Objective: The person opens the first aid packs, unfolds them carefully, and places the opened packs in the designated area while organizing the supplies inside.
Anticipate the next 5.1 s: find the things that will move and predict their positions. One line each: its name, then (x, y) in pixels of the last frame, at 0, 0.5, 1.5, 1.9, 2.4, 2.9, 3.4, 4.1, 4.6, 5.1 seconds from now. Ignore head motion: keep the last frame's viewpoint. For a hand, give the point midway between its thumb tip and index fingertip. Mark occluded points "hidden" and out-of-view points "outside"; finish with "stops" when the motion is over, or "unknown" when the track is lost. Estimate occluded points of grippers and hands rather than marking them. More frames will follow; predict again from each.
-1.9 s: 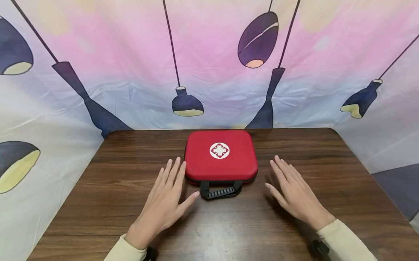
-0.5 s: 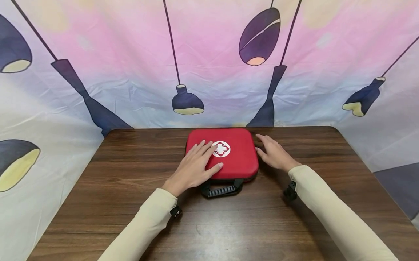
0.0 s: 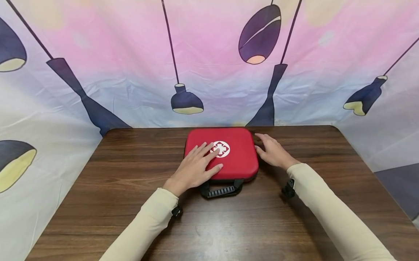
right hand: (250, 140) (248, 139) (243, 140) (244, 141) (246, 141) (247, 141) (248, 143) (250, 148) (251, 149) (252, 152)

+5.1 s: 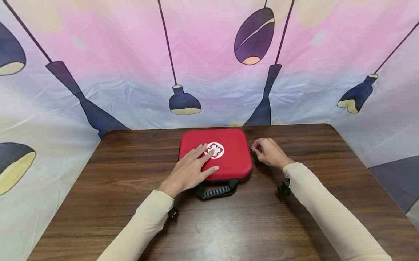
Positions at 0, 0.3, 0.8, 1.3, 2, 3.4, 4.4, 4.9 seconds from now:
right hand: (249, 151) (251, 155) (251, 155) (252, 158) (254, 168) (250, 178) (244, 181) (247, 176)

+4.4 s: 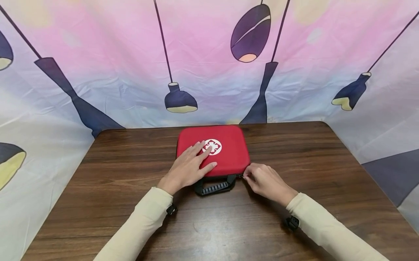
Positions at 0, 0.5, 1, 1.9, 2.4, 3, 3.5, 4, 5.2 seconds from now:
red zippered first aid kit: (213, 153) (211, 154) (208, 154) (203, 156) (203, 157) (204, 159) stops
left hand: (208, 157) (206, 159) (202, 160) (197, 163) (197, 166) (201, 171) stops
right hand: (241, 179) (244, 174) (246, 166) (240, 151) (237, 147) (234, 141) (233, 140) (233, 142) (236, 150)

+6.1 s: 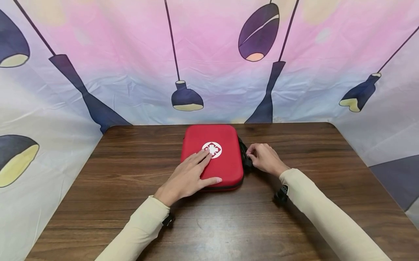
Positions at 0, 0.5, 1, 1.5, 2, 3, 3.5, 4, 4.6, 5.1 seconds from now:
right hand: (244, 156) (247, 161) (246, 168) (246, 176) (245, 183) (236, 192) (238, 189) (243, 179) (248, 167) (249, 160)

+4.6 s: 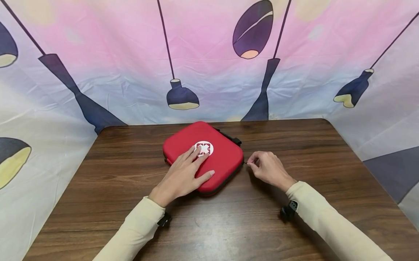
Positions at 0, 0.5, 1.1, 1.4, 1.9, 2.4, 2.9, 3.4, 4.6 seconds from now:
right hand: (244, 165) (246, 158) (244, 149) (242, 144) (240, 140) (241, 143) (244, 151) (247, 161) (246, 180)

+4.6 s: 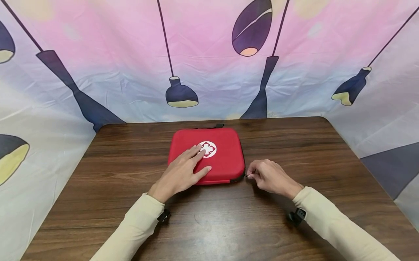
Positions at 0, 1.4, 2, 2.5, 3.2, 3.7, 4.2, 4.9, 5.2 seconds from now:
right hand: (245, 177) (246, 159) (241, 146) (236, 138) (233, 134) (235, 136) (237, 139) (237, 136) (234, 139)

